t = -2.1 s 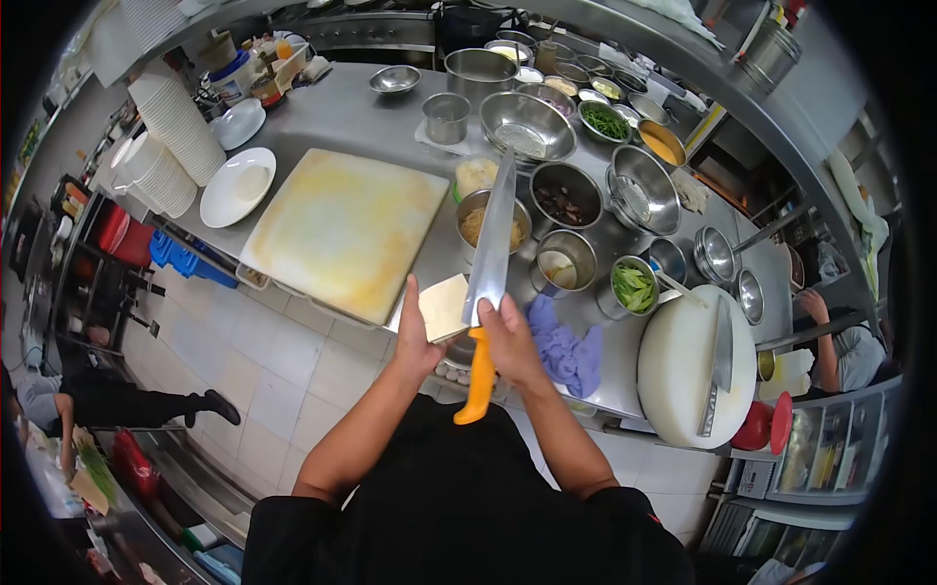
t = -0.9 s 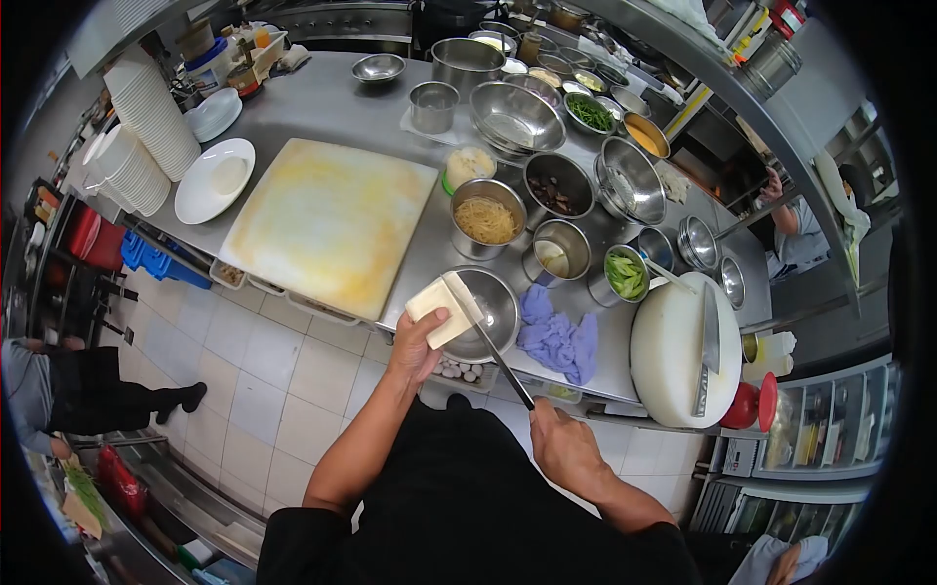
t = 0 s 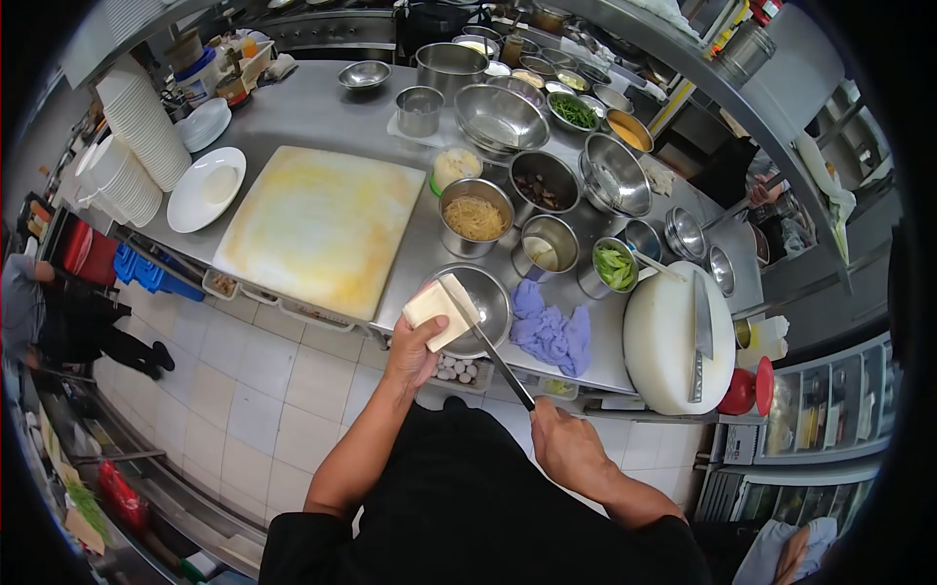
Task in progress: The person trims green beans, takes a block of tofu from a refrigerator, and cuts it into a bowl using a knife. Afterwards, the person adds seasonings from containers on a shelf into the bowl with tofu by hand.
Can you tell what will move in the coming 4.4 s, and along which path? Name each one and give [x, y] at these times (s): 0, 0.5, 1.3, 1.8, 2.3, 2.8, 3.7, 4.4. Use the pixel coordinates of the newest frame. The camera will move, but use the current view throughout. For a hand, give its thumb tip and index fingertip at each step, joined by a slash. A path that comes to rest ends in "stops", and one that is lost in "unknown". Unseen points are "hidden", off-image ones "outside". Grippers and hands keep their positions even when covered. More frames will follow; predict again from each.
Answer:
left hand: [444, 319]/[437, 287] [443, 325]/[440, 298] [432, 322]/[432, 298] [438, 321]/[434, 294] [447, 321]/[444, 302] [443, 313]/[445, 298] [393, 286]/[438, 276] [403, 286]/[446, 280]
right hand: [538, 425]/[545, 417] [540, 426]/[545, 417] [530, 429]/[536, 422] [536, 431]/[538, 423] [532, 425]/[533, 417] [519, 408]/[525, 408] [521, 418]/[532, 412] [523, 418]/[528, 413]

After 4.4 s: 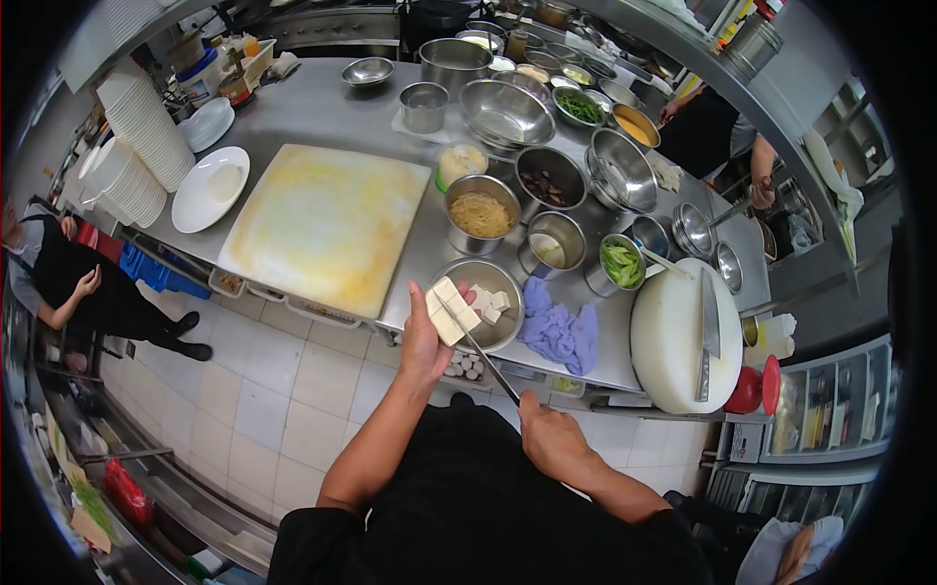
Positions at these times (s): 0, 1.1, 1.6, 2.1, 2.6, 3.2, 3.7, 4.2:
long knife with orange handle: [502, 382] [525, 365] [678, 340] [678, 316] [679, 323] stops
white tofu: [451, 310] [483, 302] [487, 302] [477, 301] [477, 301] [474, 310] [450, 312] [457, 326]
steel mixing bowl: [477, 306] [477, 306] [477, 306] [477, 306] [476, 304] [483, 306] [467, 311] [460, 325]
left hand: [408, 285]/[451, 279] [454, 279]/[470, 277] [474, 313]/[467, 282] [430, 297]/[421, 282] [444, 316]/[442, 320] [457, 336]/[459, 334] [444, 344]/[440, 350] [436, 352]/[437, 351]
right hand: [528, 418]/[533, 412] [538, 394]/[546, 391] [670, 351]/[682, 341] [677, 344]/[690, 334] [680, 351]/[691, 344] [498, 311]/[514, 281] [449, 329]/[461, 286] [476, 313]/[473, 296]

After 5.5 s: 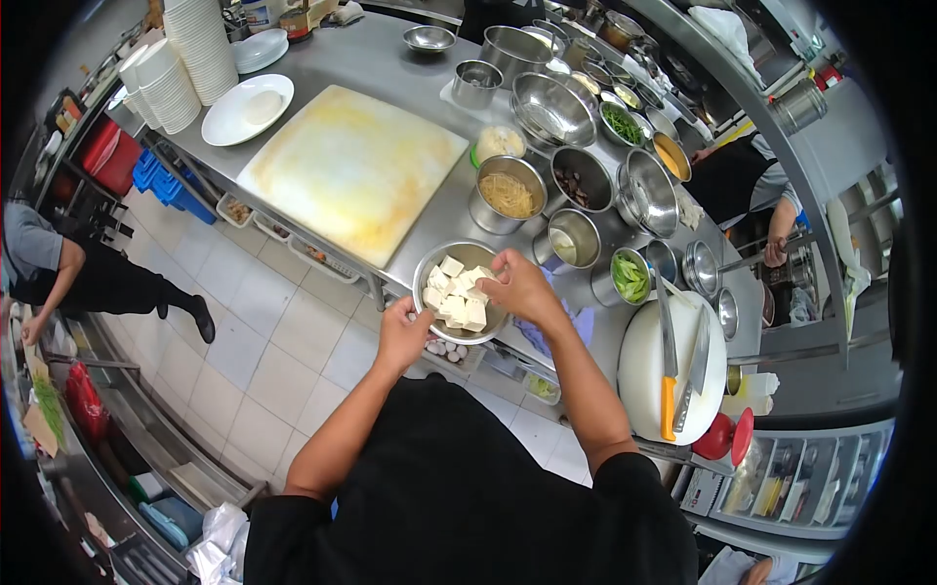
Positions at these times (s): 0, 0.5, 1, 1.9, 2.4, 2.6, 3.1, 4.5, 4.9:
white tofu: [457, 294] [456, 293] [455, 293] [457, 275] [457, 270] [456, 266] [453, 290] [443, 295] [442, 306]
left hand: [433, 310]/[435, 308] [431, 311]/[434, 309] [430, 311]/[432, 309] [437, 314]/[434, 318] [440, 313]/[433, 319] [440, 312]/[435, 317] [434, 308]/[436, 306] [425, 317]/[427, 315] [425, 324]/[424, 323]
right hand: [484, 283]/[495, 266] [484, 277]/[486, 277] [486, 280]/[488, 281] [446, 292]/[457, 281] [444, 281]/[458, 273] [446, 277]/[459, 268] [449, 263]/[450, 268] [441, 301]/[435, 275] [425, 299]/[431, 274]

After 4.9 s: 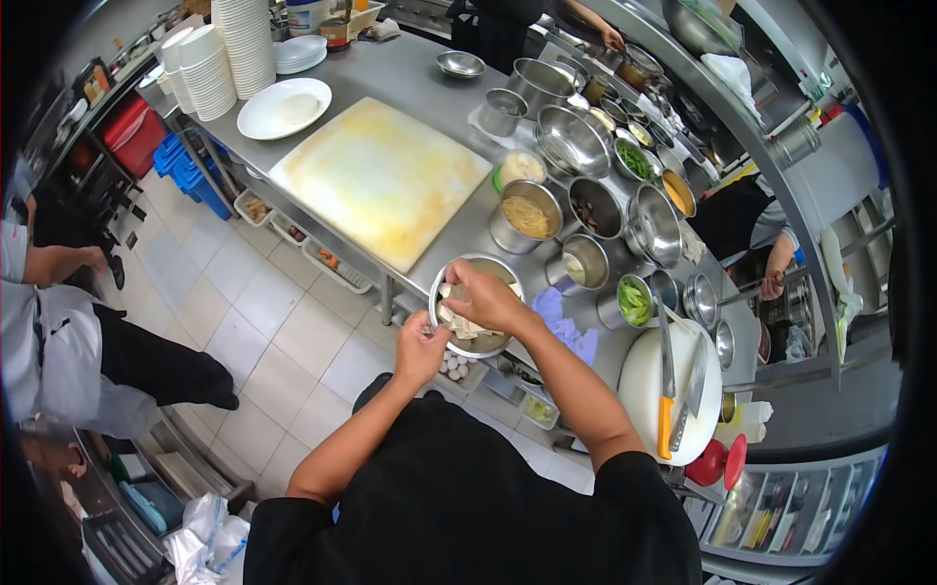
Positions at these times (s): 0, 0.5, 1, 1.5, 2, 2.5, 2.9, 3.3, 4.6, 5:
white tofu: [458, 314] [466, 301] [471, 304] [470, 312] [467, 310] [463, 309] [455, 306] [457, 300] [397, 223] [418, 207]
steel mixing bowl: [476, 306] [471, 300] [472, 303] [478, 308] [478, 305] [470, 307] [455, 302] [460, 298] [397, 232] [414, 221]
left hand: [444, 328]/[442, 328] [442, 325]/[445, 318] [443, 324]/[449, 318] [448, 329]/[452, 326] [445, 330]/[446, 330] [438, 328]/[441, 324] [424, 326]/[429, 317] [425, 321]/[431, 310] [360, 251]/[366, 268] [379, 235]/[381, 250]
right hand: [448, 302]/[456, 279] [488, 283]/[490, 266] [487, 283]/[491, 267] [479, 284]/[487, 283] [476, 293]/[477, 288] [463, 300]/[465, 285] [487, 283]/[482, 269] [499, 302]/[482, 274] [433, 248]/[430, 251] [448, 238]/[445, 238]

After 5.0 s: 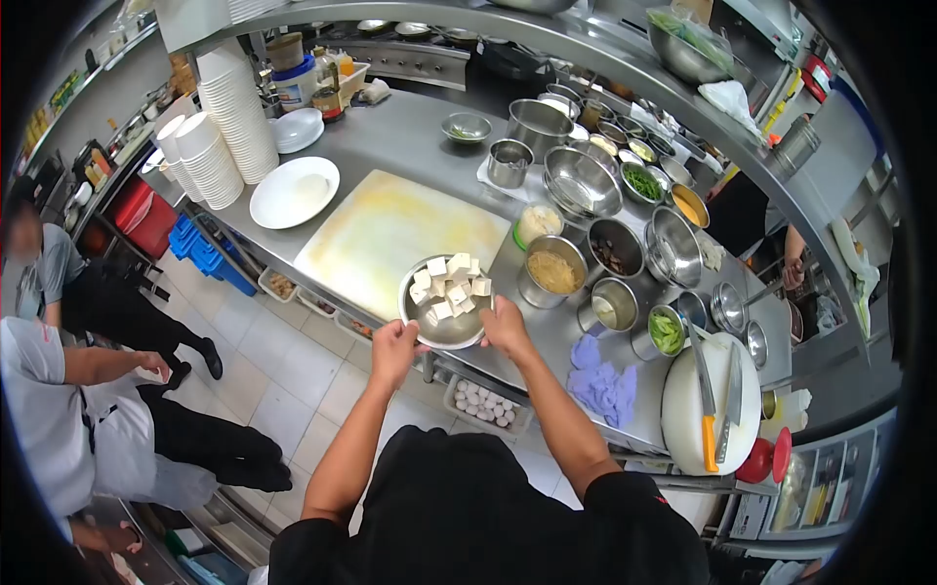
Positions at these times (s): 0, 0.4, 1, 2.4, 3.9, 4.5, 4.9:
white tofu: [449, 287] [446, 298] [413, 313] [448, 416] outside outside outside
steel mixing bowl: [448, 301] [446, 300] [413, 315] [452, 415] outside outside outside
left hand: [417, 320]/[421, 335] [415, 321]/[423, 329] [385, 341]/[391, 345] [429, 442]/[435, 450] outside outside outside
right hand: [483, 312]/[480, 311] [482, 309]/[479, 313] [487, 300]/[498, 273] [450, 394]/[439, 384] outside outside outside

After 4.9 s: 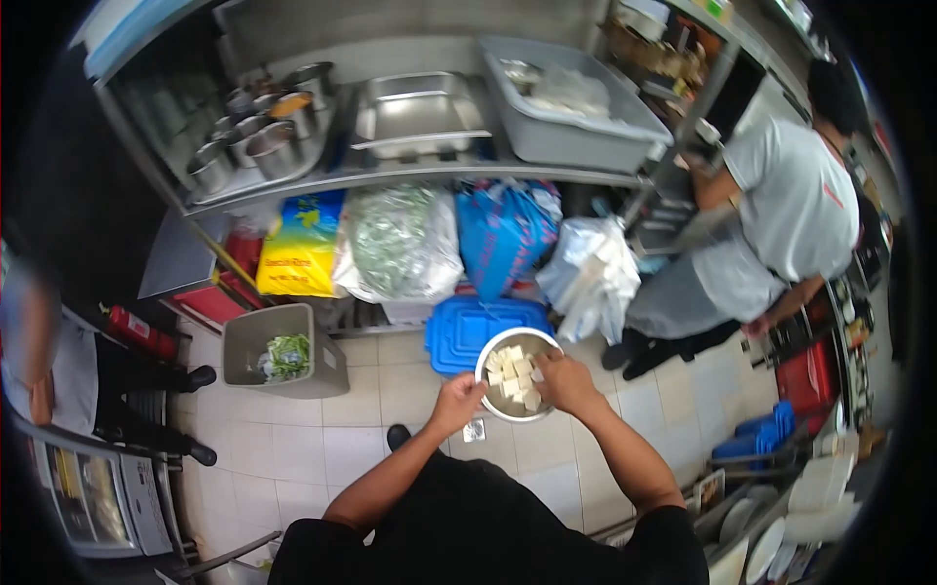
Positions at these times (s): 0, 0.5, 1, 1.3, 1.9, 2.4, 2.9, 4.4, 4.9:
white tofu: [514, 374] [379, 325] [305, 312] [265, 315] [246, 323] [253, 318] [230, 304] [201, 400] [211, 329]
steel mixing bowl: [520, 374] [379, 325] [305, 311] [263, 314] [244, 323] [251, 319] [228, 304] [198, 400] [209, 325]
left hand: [481, 381]/[485, 385] [349, 339]/[356, 342] [279, 330]/[280, 339] [246, 337]/[251, 342] [235, 350]/[238, 356] [240, 346]/[244, 351] [218, 334]/[226, 337] [202, 431]/[210, 430] [203, 360]/[211, 360]
right hand: [535, 381]/[535, 357] [396, 305]/[397, 305] [292, 205]/[297, 199] [297, 67]/[301, 66] [325, 87]/[323, 88] [326, 95]/[324, 94] [288, 62]/[290, 64] [169, 385]/[175, 385] [188, 315]/[191, 317]

